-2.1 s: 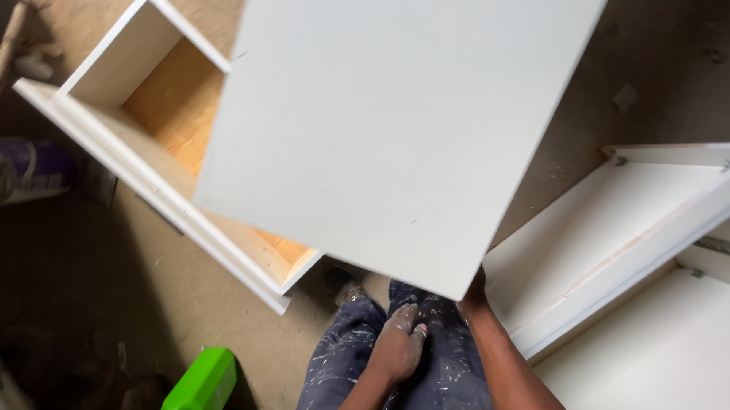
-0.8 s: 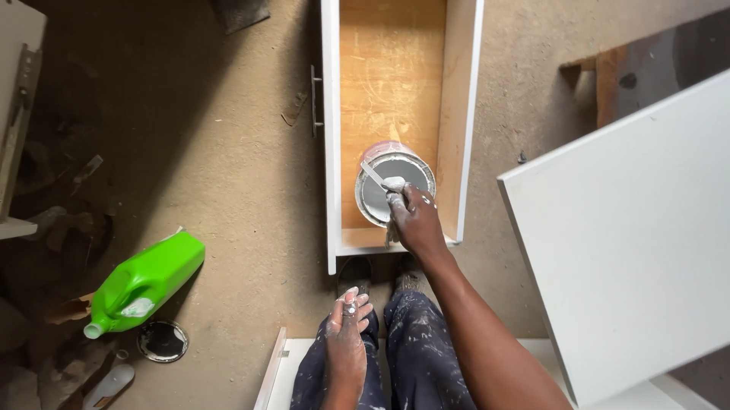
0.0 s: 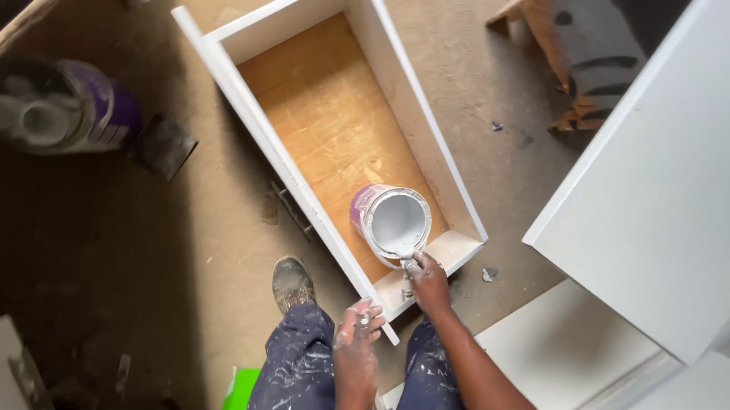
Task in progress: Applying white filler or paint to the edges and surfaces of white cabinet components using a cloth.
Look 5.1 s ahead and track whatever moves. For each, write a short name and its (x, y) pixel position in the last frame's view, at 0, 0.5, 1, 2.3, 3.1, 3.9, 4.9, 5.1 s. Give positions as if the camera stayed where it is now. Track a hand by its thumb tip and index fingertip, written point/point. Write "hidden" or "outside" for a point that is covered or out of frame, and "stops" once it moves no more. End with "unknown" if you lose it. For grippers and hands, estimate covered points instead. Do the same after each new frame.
paint-soaked white cloth wad: (407, 262) (398, 215) (404, 208) (395, 244) (405, 251) (394, 271) (465, 285) (497, 293)
left hand: (366, 307)/(376, 300) (381, 273)/(389, 276) (379, 262)/(387, 263) (353, 261)/(362, 261) (346, 248)/(355, 246) (328, 210)/(337, 207) (456, 179)/(462, 186) (533, 169)/(525, 186)
right hand: (409, 261)/(405, 256) (397, 217)/(403, 213) (400, 214)/(402, 216) (396, 231)/(394, 229) (400, 238)/(400, 241) (397, 256)/(389, 259) (474, 273)/(465, 267) (501, 295)/(502, 279)

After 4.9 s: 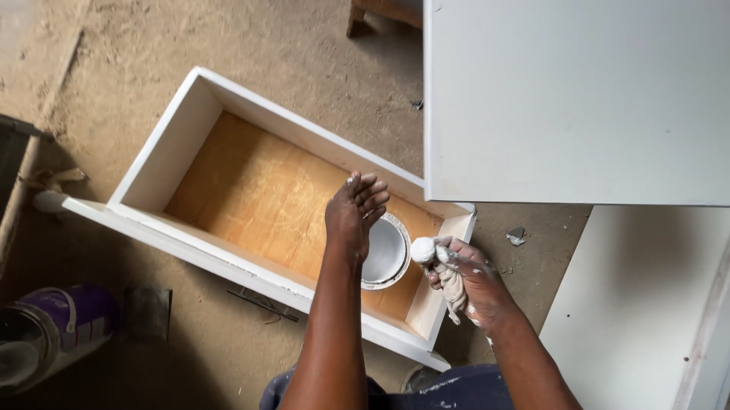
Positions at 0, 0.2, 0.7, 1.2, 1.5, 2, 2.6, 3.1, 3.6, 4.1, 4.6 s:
paint-soaked white cloth wad: (439, 268) (461, 258) (457, 224) (404, 224) (562, 223) (554, 229) (387, 229) (614, 238) (603, 233) (676, 237) (729, 232)
left hand: (357, 176)/(375, 178) (380, 122)/(404, 140) (436, 142)/(433, 146) (449, 156)/(434, 155) (446, 158)/(430, 154) (449, 156)/(439, 150) (391, 110)/(416, 120) (505, 143)/(542, 145) (513, 142)/(544, 141) (501, 144)/(533, 144) (494, 145)/(525, 146)
right hand: (437, 250)/(430, 249) (462, 257)/(461, 240) (448, 220)/(459, 226) (397, 218)/(402, 230) (544, 206)/(550, 215) (545, 215)/(547, 225) (390, 240)/(400, 221) (615, 228)/(611, 237) (608, 231)/(606, 235) (679, 236)/(689, 231) outside

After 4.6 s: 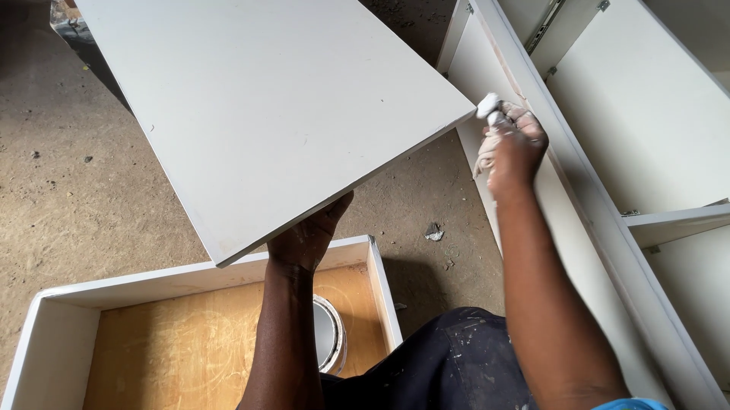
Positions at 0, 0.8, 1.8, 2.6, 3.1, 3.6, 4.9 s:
paint-soaked white cloth wad: (490, 123) (487, 134) (493, 126) (317, 230) (190, 319) (310, 289) (314, 275)
left hand: (274, 179)/(300, 164) (272, 174)/(300, 159) (275, 179)/(301, 165) (222, 186)/(251, 175) (232, 198)/(254, 189) (247, 190)/(270, 181) (280, 185)/(300, 175)
right hand: (492, 114)/(494, 107) (488, 129)/(490, 118) (494, 121)/(498, 111) (310, 231)/(313, 233) (182, 325)/(182, 321) (301, 289)/(303, 285) (311, 270)/(313, 269)

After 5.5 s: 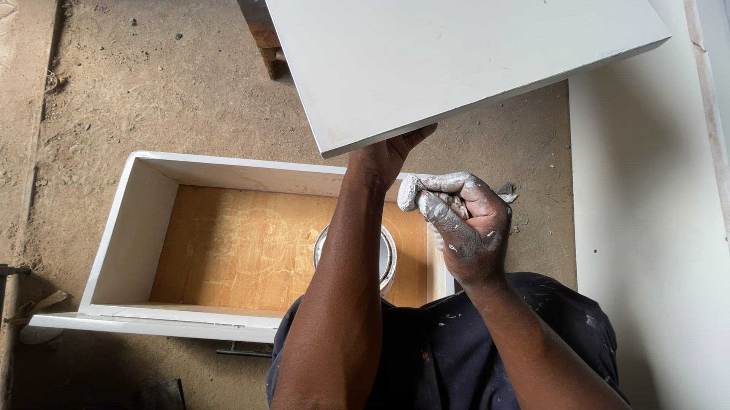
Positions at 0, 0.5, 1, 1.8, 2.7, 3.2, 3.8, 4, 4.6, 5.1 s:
paint-soaked white cloth wad: (417, 195) (418, 195) (415, 197) (414, 197) (339, 242) (340, 252) (342, 266) (356, 269) (356, 280) (359, 273)
left hand: (382, 91)/(402, 87) (379, 90)/(397, 85) (378, 90)/(395, 85) (370, 92)/(389, 87) (213, 142)/(223, 157) (181, 147)/(199, 154) (179, 148)/(195, 146) (183, 146)/(191, 153) (188, 153)/(186, 163) (193, 144)/(189, 157)
right hand: (416, 188)/(416, 188) (417, 187)/(416, 185) (413, 188)/(412, 187) (413, 189)/(413, 186) (338, 251)/(338, 245) (339, 249)/(342, 248) (337, 259)/(336, 266) (352, 263)/(351, 263) (358, 275)/(354, 280) (361, 262)/(358, 252)

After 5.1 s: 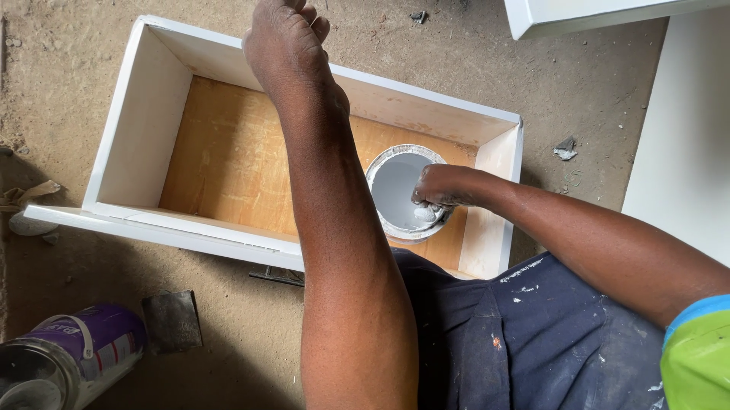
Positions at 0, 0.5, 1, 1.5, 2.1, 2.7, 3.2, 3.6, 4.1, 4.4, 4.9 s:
paint-soaked white cloth wad: (427, 213) (433, 215) (453, 205) (474, 196) (575, 101) (604, 56) (650, 58) outside (713, 36) (551, 74) outside
left hand: outside/(291, 18) outside/(299, 15) outside/(296, 15) outside outside outside outside outside outside outside outside
right hand: (430, 200)/(431, 189) (430, 210)/(435, 196) (435, 207)/(431, 201) (451, 177)/(452, 191) (561, 104)/(595, 106) (559, 49)/(574, 69) (627, 43)/(630, 62) outside (718, 23)/(708, 47) (527, 83)/(553, 76) outside

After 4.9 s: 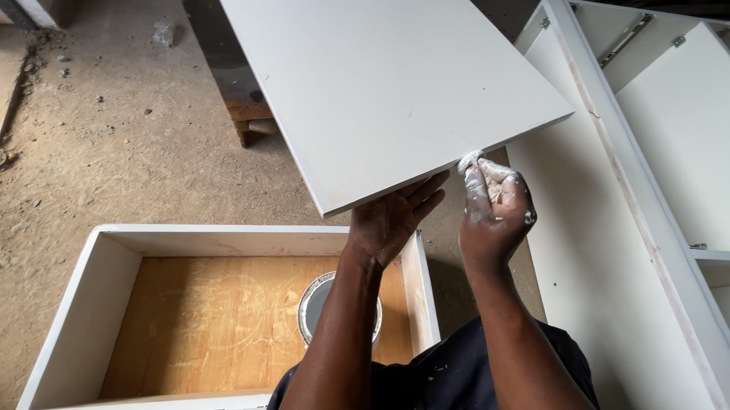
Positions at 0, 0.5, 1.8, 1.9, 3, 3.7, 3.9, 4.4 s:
paint-soaked white cloth wad: (478, 172) (559, 132) (491, 204) (445, 244) (403, 272) (360, 339) (328, 320) (331, 298)
left hand: (372, 170)/(416, 159) (364, 174)/(416, 163) (359, 187)/(379, 184) (359, 188)/(371, 185) (344, 216)/(339, 217) (289, 368)/(285, 360) (326, 380)/(313, 368) (332, 392)/(320, 375)
right hand: (477, 167)/(481, 178) (558, 129)/(562, 129) (496, 184)/(486, 185) (451, 215)/(444, 225) (401, 256)/(391, 257) (347, 345)/(347, 335) (330, 326)/(324, 318) (338, 312)/(342, 312)

